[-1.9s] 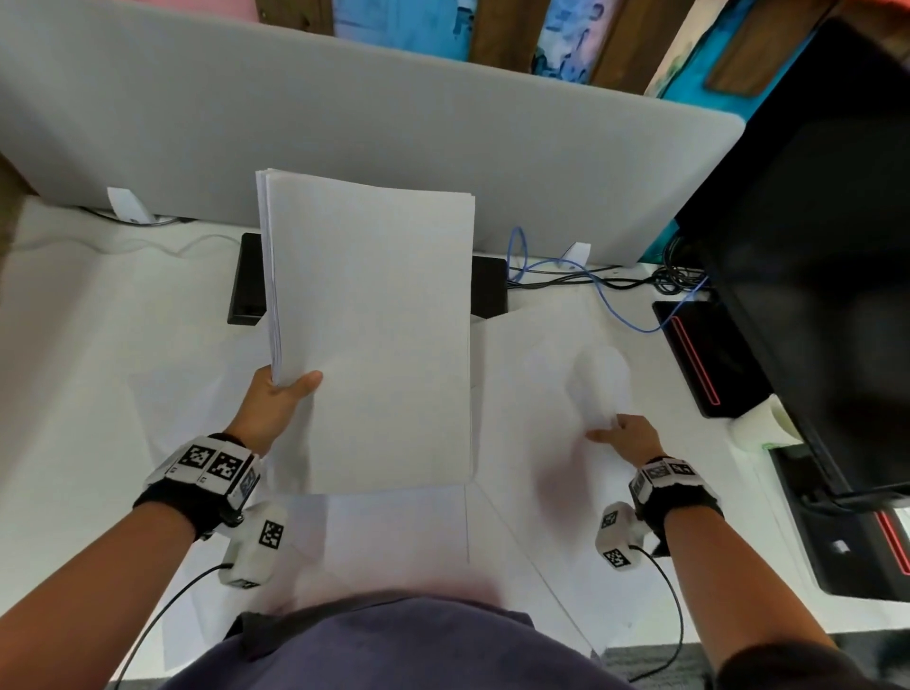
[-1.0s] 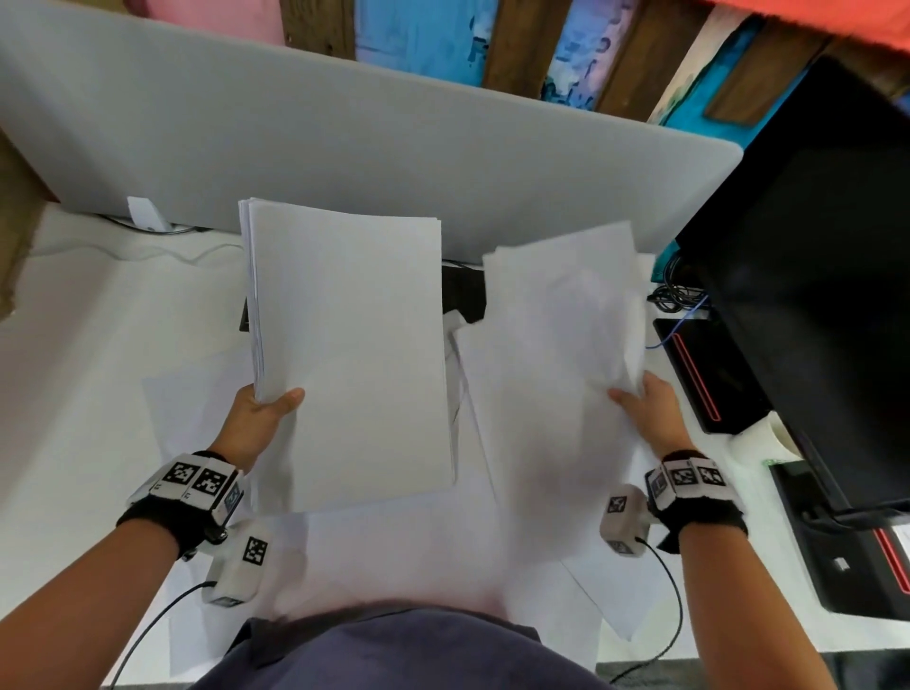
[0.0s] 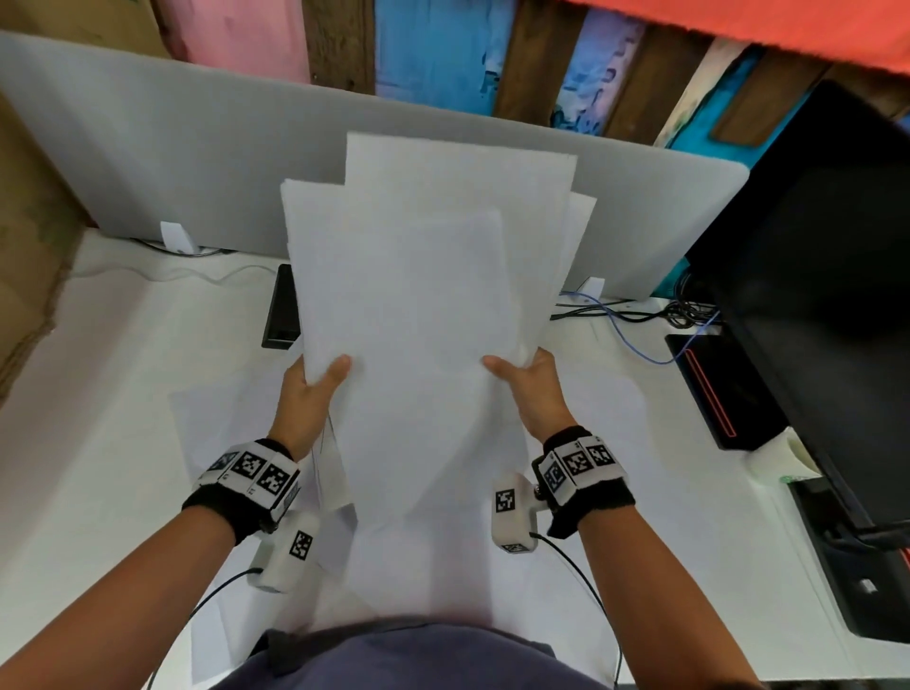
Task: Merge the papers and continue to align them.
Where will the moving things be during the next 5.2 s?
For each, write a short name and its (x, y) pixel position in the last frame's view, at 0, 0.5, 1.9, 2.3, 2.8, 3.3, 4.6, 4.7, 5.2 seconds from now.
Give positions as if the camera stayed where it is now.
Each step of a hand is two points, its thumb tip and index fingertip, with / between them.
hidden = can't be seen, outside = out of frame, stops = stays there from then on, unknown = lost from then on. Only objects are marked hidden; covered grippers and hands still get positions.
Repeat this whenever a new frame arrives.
thick stack of white paper: (405, 341) (415, 341) (411, 335) (398, 312) (398, 316) (398, 315) (394, 322) (385, 322) (373, 336)
bunch of loose white sheets: hidden hidden (587, 452) (570, 474) (575, 475) (573, 470) (582, 467) (585, 453) (563, 471)
left hand: (336, 353)/(345, 338) (356, 339)/(344, 317) (362, 364)/(355, 344) (354, 359)/(347, 341) (355, 364)/(347, 344) (356, 365)/(349, 343) (353, 362)/(347, 348) (348, 362)/(340, 350) (332, 372)/(326, 357)
right hand: (483, 360)/(489, 343) (476, 353)/(487, 317) (449, 376)/(467, 355) (588, 456)/(647, 445) (597, 465)/(658, 464) (597, 465)/(634, 460) (633, 429)/(646, 422) (642, 409)/(652, 403) (636, 454)/(643, 443)

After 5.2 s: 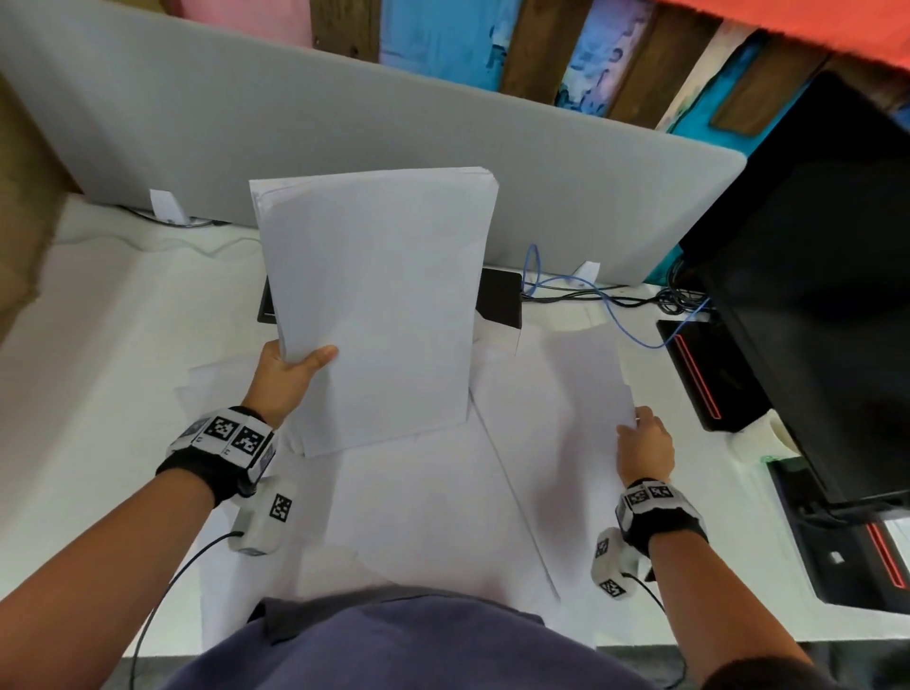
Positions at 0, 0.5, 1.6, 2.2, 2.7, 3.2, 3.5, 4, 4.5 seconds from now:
thick stack of white paper: (375, 310) (375, 307) (369, 317) (345, 329) (402, 338) (412, 254) (424, 292) (432, 284) (426, 281)
bunch of loose white sheets: (557, 448) (573, 438) (718, 173) (475, 327) (459, 344) (492, 234) (468, 266) (462, 269) (453, 282)
left hand: (334, 346)/(328, 330) (333, 342)/(321, 330) (329, 340)/(305, 328) (296, 370)/(299, 380) (285, 308)/(308, 316) (368, 319)/(371, 292) (362, 336)/(364, 308) (281, 261)/(326, 255) (325, 354)/(329, 344)
right hand: (627, 432)/(634, 423) (621, 406)/(633, 402) (858, 187)/(886, 187) (523, 345)/(528, 336) (487, 360)/(517, 357) (527, 316)/(539, 299) (500, 347)/(510, 320) (490, 341)/(507, 318) (494, 331)/(511, 324)

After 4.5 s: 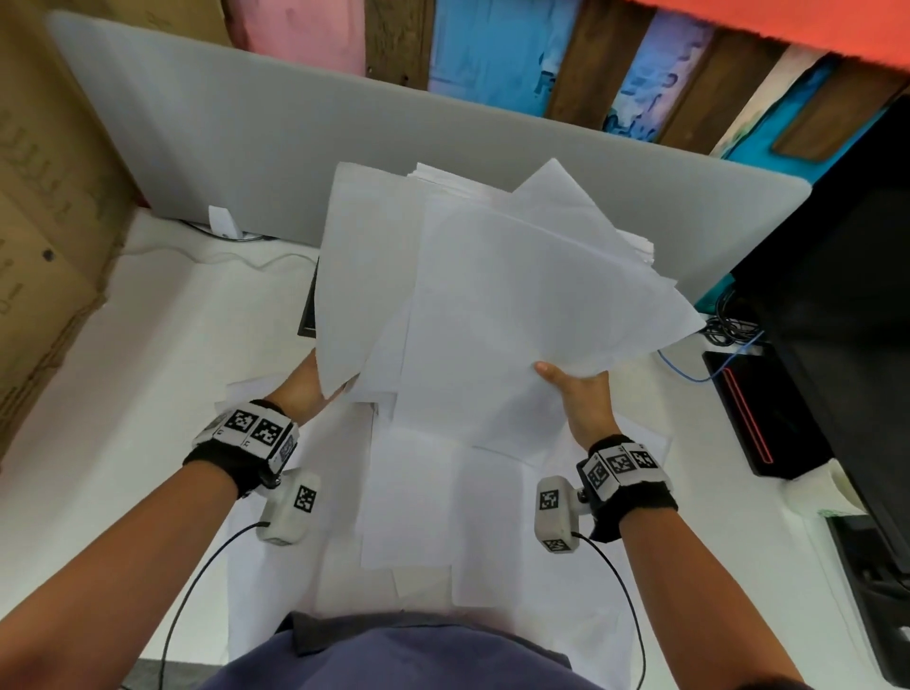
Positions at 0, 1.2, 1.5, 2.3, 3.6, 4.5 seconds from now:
thick stack of white paper: (462, 306) (454, 318) (462, 328) (462, 336) (451, 334) (465, 322)
bunch of loose white sheets: (491, 313) (482, 311) (483, 321) (477, 300) (451, 250) (549, 279)
left hand: (359, 373)/(363, 365) (371, 323)/(358, 316) (404, 355)/(395, 335) (408, 333)/(401, 319) (405, 313)/(402, 299) (402, 307)/(404, 281)
right hand: (529, 360)/(547, 352) (527, 369)/(534, 356) (522, 373)/(527, 364) (510, 366)/(518, 354) (476, 118)/(480, 147) (747, 340)/(661, 311)

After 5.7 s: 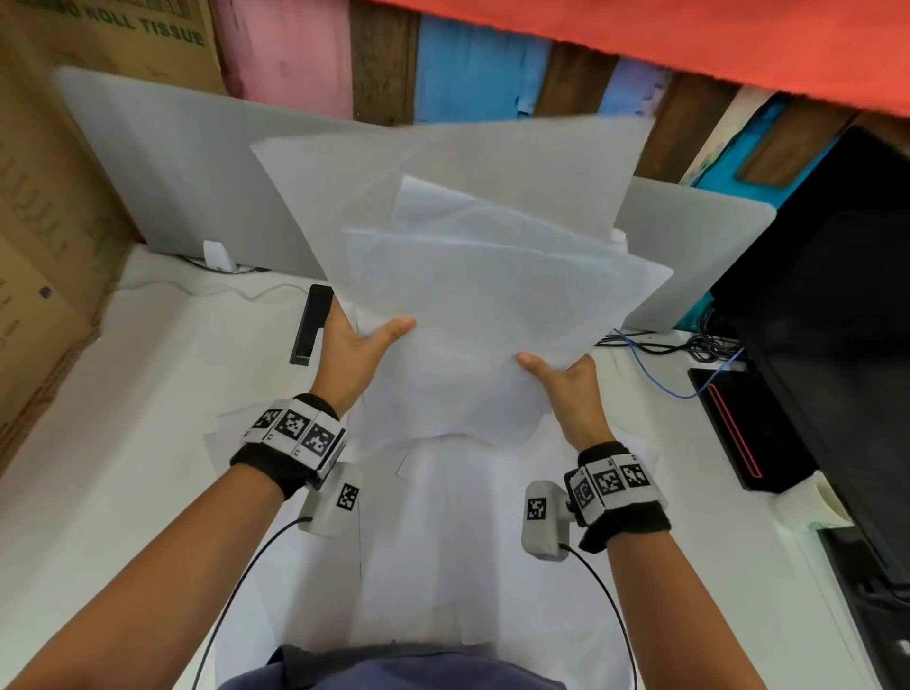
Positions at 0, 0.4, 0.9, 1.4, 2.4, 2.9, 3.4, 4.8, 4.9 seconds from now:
thick stack of white paper: (462, 334) (470, 356) (471, 309) (466, 336) (465, 321) (444, 344) (442, 331) (447, 369) (448, 366)
bunch of loose white sheets: (469, 292) (475, 338) (478, 287) (470, 325) (471, 311) hidden hidden hidden hidden
left hand: (408, 319)/(376, 279) (414, 298)/(370, 251) (396, 312)/(376, 282) (403, 303)/(360, 266) (391, 316)/(365, 287) (384, 294)/(345, 256) (372, 295)/(347, 265) (334, 265)/(341, 258) (337, 273)/(347, 267)
right hand: (520, 353)/(533, 338) (539, 331)/(555, 302) (514, 336)/(527, 319) (519, 341)/(545, 312) (516, 331)/(536, 310) (495, 335)/(529, 305) (499, 328)/(516, 311) (536, 328)/(548, 288) (495, 369)/(515, 332)

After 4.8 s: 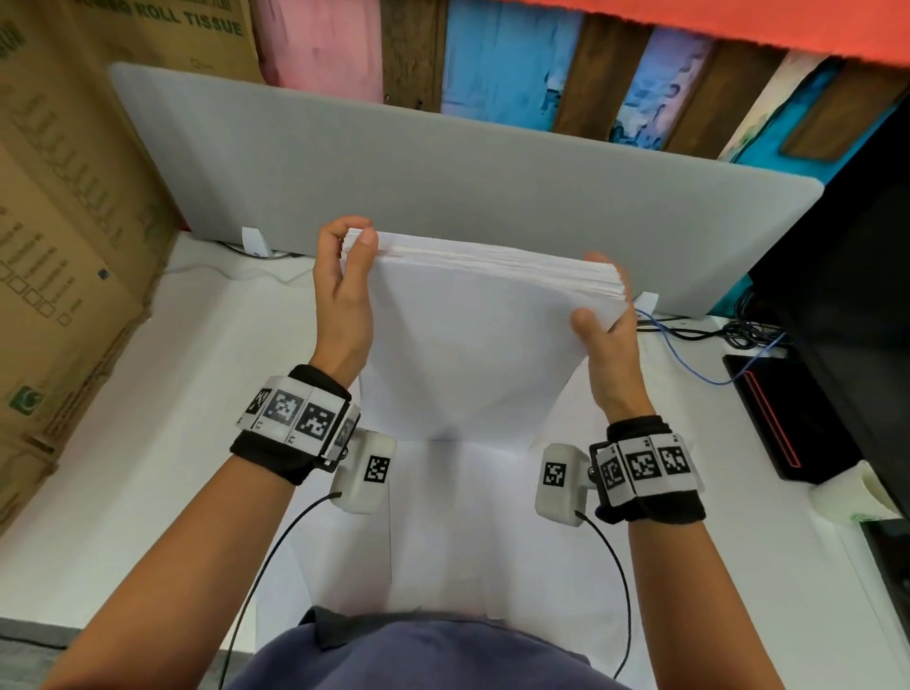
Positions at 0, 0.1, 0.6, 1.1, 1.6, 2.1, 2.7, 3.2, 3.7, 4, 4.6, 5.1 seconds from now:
thick stack of white paper: (473, 341) (475, 340) (465, 320) (451, 329) (484, 270) (423, 341) (419, 341) (417, 334) (429, 321) (441, 348) (432, 346) (457, 388)
bunch of loose white sheets: (562, 484) (562, 484) (562, 484) (562, 484) (562, 484) (562, 484) (583, 480) (585, 481) (597, 448) (611, 432) (764, 230) (467, 310)
left hand: (365, 239)/(372, 233) (368, 247)/(377, 242) (392, 313)/(372, 273) (368, 317)/(350, 288) (419, 331)/(407, 303) (385, 351)/(373, 314) (373, 359)/(365, 332) (375, 369)/(368, 342) (378, 350)/(371, 314) (392, 362)/(387, 328) (391, 353)/(388, 334) (368, 382)/(356, 371)
right hand: (562, 299)/(575, 263) (521, 343)/(541, 309) (530, 332)/(533, 314) (507, 343)/(515, 329) (540, 316)/(550, 300) (472, 376)/(485, 361) (633, 480)/(697, 500) (640, 466)/(654, 467) (647, 402)/(648, 401) (658, 374)/(654, 382) (885, 281)/(887, 267) (550, 338)/(558, 319)

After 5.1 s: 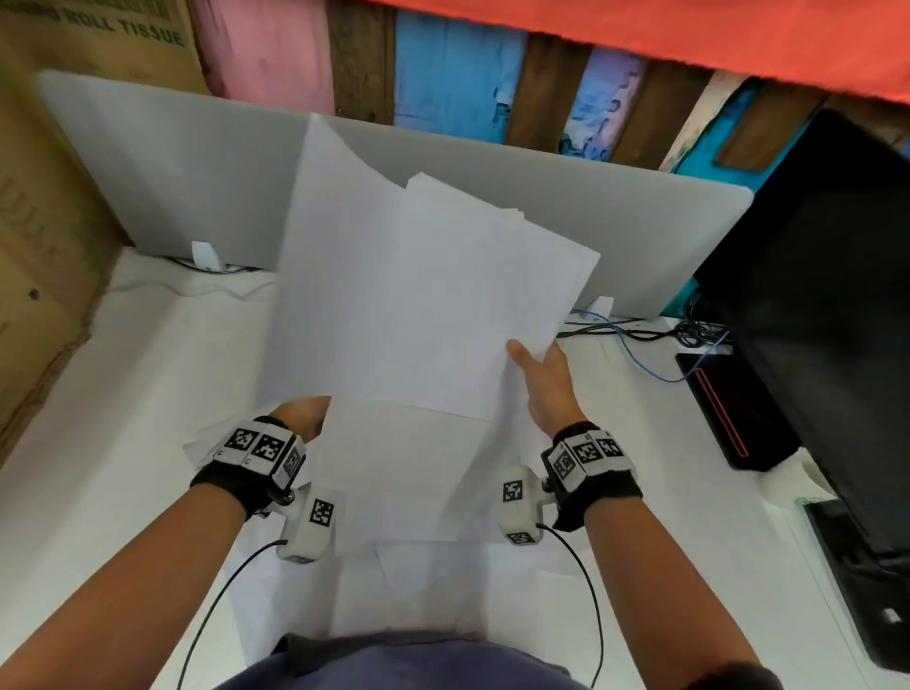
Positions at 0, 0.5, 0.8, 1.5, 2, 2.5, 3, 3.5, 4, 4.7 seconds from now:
thick stack of white paper: (419, 398) (423, 377) (438, 353) (430, 355) (430, 357) (424, 340) (434, 347) (440, 291) (429, 344) (431, 356)
bunch of loose white sheets: (427, 320) (421, 307) (429, 289) (405, 271) (412, 287) (445, 333) (434, 347) hidden hidden hidden
left hand: (328, 397)/(315, 386) (328, 331)/(354, 328) (376, 348)/(371, 349) (362, 334)/(356, 336) (364, 336)/(353, 318) (366, 335)/(363, 316) (383, 354)/(361, 316) (368, 294)/(339, 266) (364, 307)/(339, 281) (373, 332)/(335, 299)
right hand: (509, 345)/(516, 326) (504, 345)/(512, 330) (513, 331)/(522, 314) (527, 321)/(546, 296) (576, 350)/(572, 351) (489, 437)/(509, 405) (485, 323)/(507, 281) (487, 327)/(503, 313) (477, 333)/(492, 311) (474, 366)/(487, 341)

